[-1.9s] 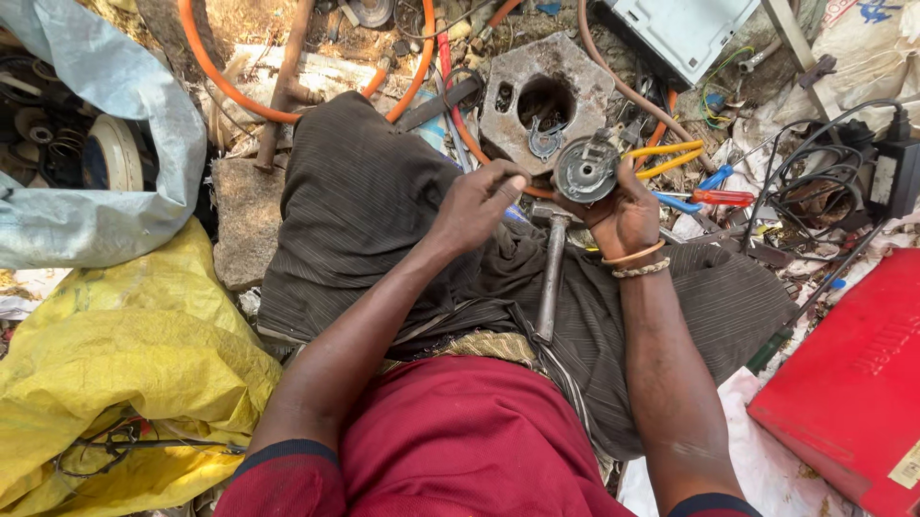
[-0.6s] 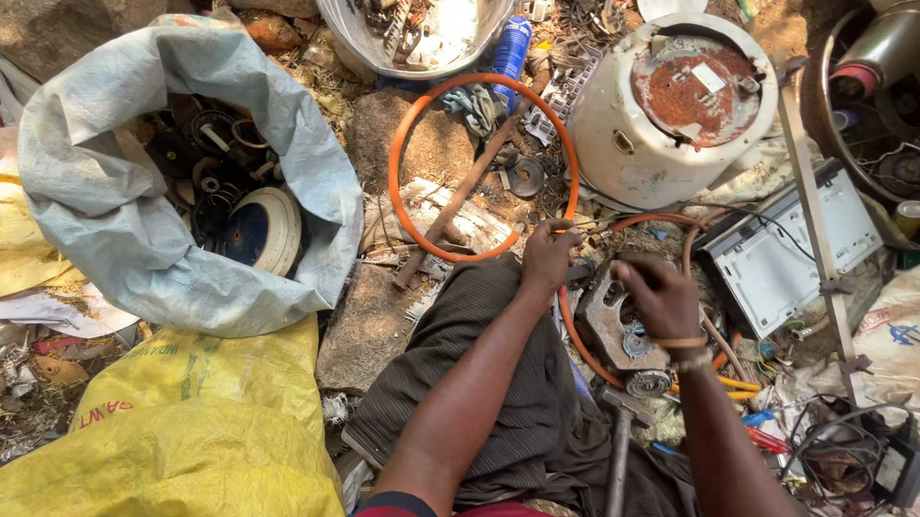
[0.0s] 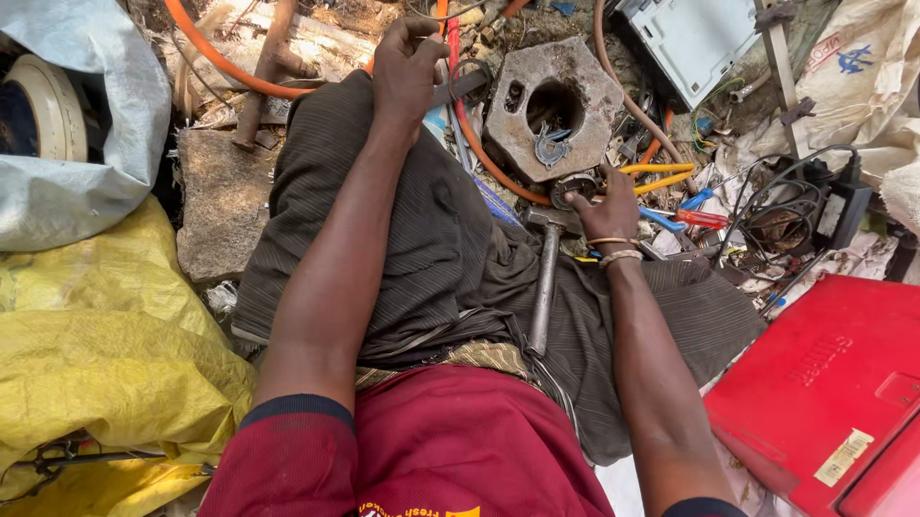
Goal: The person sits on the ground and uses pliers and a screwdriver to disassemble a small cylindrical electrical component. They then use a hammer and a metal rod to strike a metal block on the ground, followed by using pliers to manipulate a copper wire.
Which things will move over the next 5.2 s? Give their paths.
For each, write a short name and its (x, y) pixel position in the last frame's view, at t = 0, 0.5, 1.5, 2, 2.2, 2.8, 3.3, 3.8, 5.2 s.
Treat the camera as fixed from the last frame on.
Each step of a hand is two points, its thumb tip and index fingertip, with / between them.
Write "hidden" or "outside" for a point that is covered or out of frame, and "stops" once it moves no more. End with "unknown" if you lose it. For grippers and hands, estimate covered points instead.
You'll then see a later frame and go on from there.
round metal electrical component: (578, 191) (583, 188) (609, 163) (574, 173) (573, 169) (450, 140) (517, 146) (487, 154) (513, 173)
blue-handled screwdriver: (699, 198) (699, 198) (699, 198) (699, 198) (699, 198) (699, 198) (699, 198) (691, 198) (559, 196)
left hand: (438, 40)/(438, 29) (531, 125)/(528, 110) (466, 134)/(461, 114) (539, 160)/(552, 135) (535, 154)/(553, 139) (393, 104)/(440, 100) (454, 89)/(500, 99) (443, 120)/(486, 120) (487, 124)/(527, 116)
right hand: (568, 192)/(604, 165) (597, 187)/(601, 176) (601, 180)/(618, 174) (593, 191)/(593, 163) (585, 189)/(591, 161) (462, 305)/(462, 291) (355, 414)/(337, 403) (669, 197)/(684, 194) (523, 192)/(547, 189)

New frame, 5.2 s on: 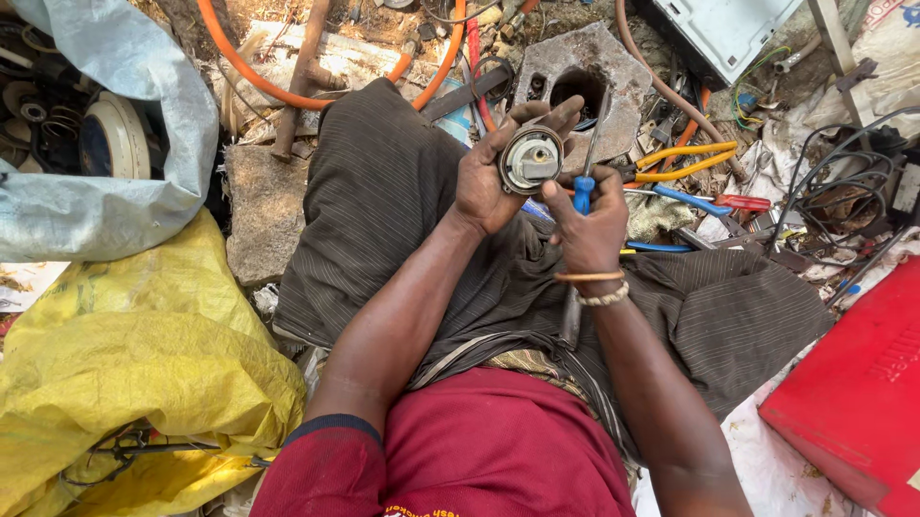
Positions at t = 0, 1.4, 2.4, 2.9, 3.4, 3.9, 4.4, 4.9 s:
round metal electrical component: (532, 159) (514, 152) (512, 143) (536, 156) (529, 154) (527, 163) (524, 161) (508, 165)
blue-handled screwdriver: (585, 182) (558, 214) (578, 218) (592, 156) (587, 207) (583, 201) (581, 198) (556, 199)
left hand: (507, 115)/(546, 104) (494, 128)/(542, 108) (501, 123)/(532, 97) (514, 112)/(568, 122) (511, 110)/(567, 119) (516, 129)/(566, 123) (513, 131)/(559, 121) (495, 130)/(537, 128)
right hand: (549, 182)/(574, 178) (564, 236)/(560, 209) (573, 225)/(569, 210) (556, 173)/(578, 144) (582, 224)/(586, 198) (590, 216)/(583, 197) (591, 210)/(581, 190) (557, 213)/(540, 210)

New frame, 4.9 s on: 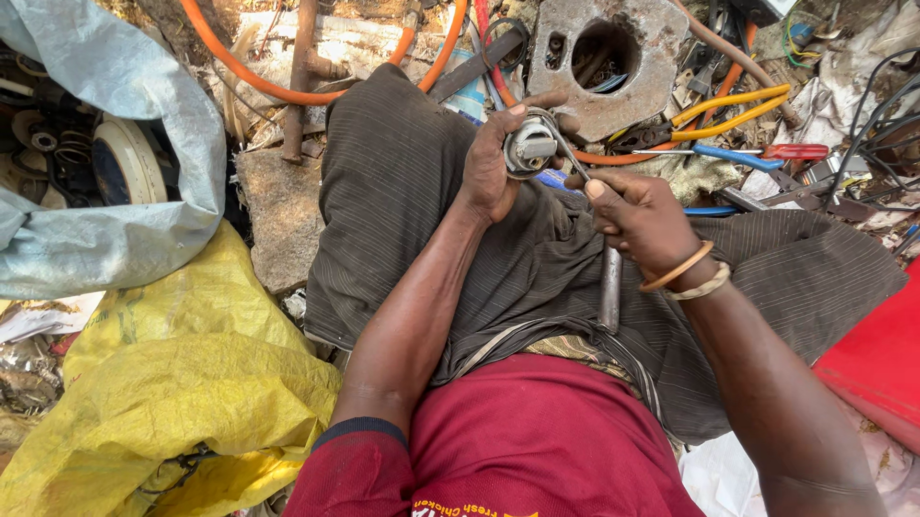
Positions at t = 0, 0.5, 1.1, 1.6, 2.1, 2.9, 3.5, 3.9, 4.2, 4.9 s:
round metal electrical component: (530, 144) (512, 136) (514, 139) (513, 137) (515, 138) (511, 137) (519, 146) (510, 138) (516, 144) (511, 135)
blue-handled screwdriver: (586, 178) (562, 185) (573, 189) (571, 181) (579, 176) (570, 187) (580, 218) (564, 194) (553, 181) (569, 202)
left hand: (514, 108)/(560, 99) (491, 101)/(532, 95) (493, 103)/(529, 101) (482, 100)/(520, 92) (493, 103)/(535, 92) (491, 104)/(521, 96) (498, 110)/(539, 105) (491, 102)/(525, 101) (492, 109)/(521, 103) (482, 103)/(525, 88)
right hand: (588, 191)/(569, 188) (553, 191)/(566, 170) (559, 193)/(568, 171) (554, 182)/(567, 160) (583, 177)/(572, 171) (559, 186)/(566, 168) (574, 207)/(554, 204) (549, 194)/(560, 183) (547, 189)/(560, 165) (559, 203)/(550, 194)

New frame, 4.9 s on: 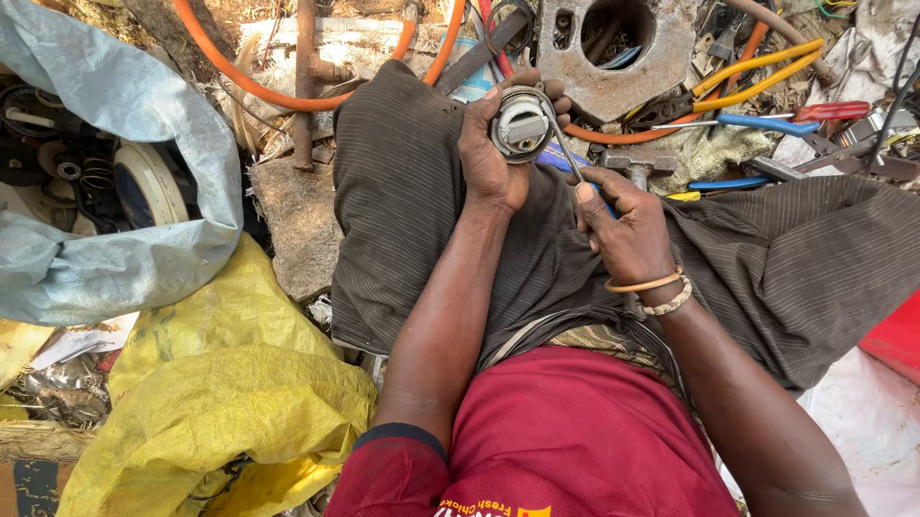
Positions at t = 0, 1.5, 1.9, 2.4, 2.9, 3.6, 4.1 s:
round metal electrical component: (522, 124) (510, 114) (519, 113) (518, 113) (519, 113) (516, 111) (553, 129)
blue-handled screwdriver: (588, 188) (570, 167) (580, 182) (559, 164) (562, 167) (597, 198) (608, 155)
left hand: (490, 93)/(534, 73) (486, 81)/(512, 72) (487, 81)/(520, 69) (493, 81)/(521, 72) (491, 84)/(515, 72) (482, 77)/(513, 69) (531, 92)/(568, 97)
right hand: (577, 190)/(567, 181) (551, 167)/(559, 159) (581, 171)/(559, 175) (547, 168)/(548, 191) (545, 163)/(561, 163) (574, 190)/(596, 179) (573, 144)/(578, 138)

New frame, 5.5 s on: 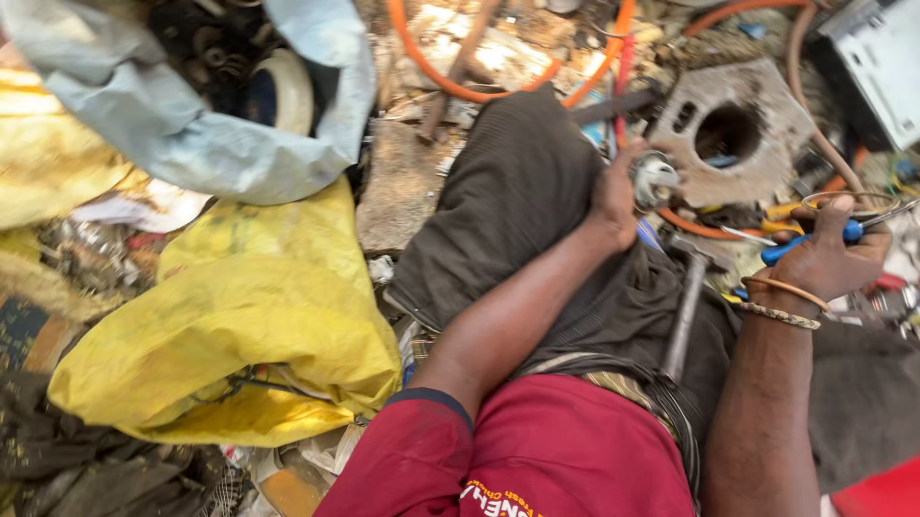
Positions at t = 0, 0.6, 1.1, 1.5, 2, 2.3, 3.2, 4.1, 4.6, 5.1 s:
round metal electrical component: (654, 181) (660, 171) (669, 174) (690, 188) (714, 203) hidden hidden hidden hidden hidden
blue-handled screwdriver: (841, 233) (855, 227) (819, 304) hidden hidden hidden hidden hidden hidden hidden
tan rubber hose: (798, 93) (798, 93) (798, 93) (798, 93) (798, 93) (798, 93) (798, 93) (808, 92) (734, 197) (615, 202)
left hand: (641, 135)/(673, 141) (627, 129)/(691, 133) (636, 128)/(705, 126) (661, 142)/(714, 134) (603, 104)/(648, 98) (590, 97)/(632, 87) (638, 144)/(643, 146) (650, 159)/(648, 153) (669, 137)/(692, 159) (624, 203)/(635, 174)
right hand: (848, 177)/(845, 187) (842, 205)/(858, 189) (732, 227)/(757, 206) (648, 217)/(708, 165) (704, 238)/(689, 177) outside (703, 288)/(717, 264) (868, 192)/(881, 203) (755, 370)/(774, 364) (746, 416)/(779, 399)

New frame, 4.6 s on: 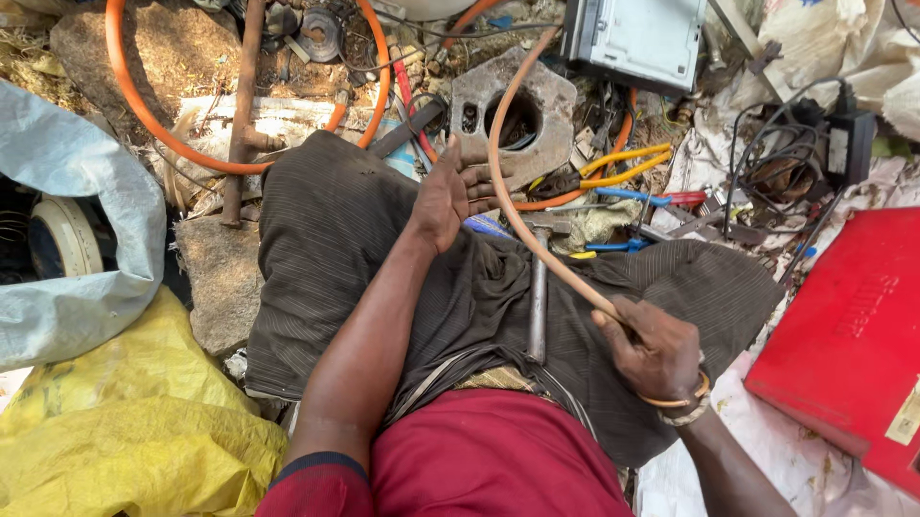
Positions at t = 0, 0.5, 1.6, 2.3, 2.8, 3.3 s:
tan rubber hose: (499, 187) (386, 235) (268, 192) (181, 143) (204, 133) (140, 84)
left hand: (452, 145)/(489, 152) (399, 230)/(405, 199) (278, 200)/(277, 167) (244, 154)/(179, 122) (451, 221)/(444, 200) (421, 108)/(403, 120)
right hand: (599, 321)/(613, 308) (603, 365)/(621, 340) (599, 329)/(604, 308) (543, 196)/(573, 144) (543, 201)/(576, 153) (515, 248)/(531, 229)

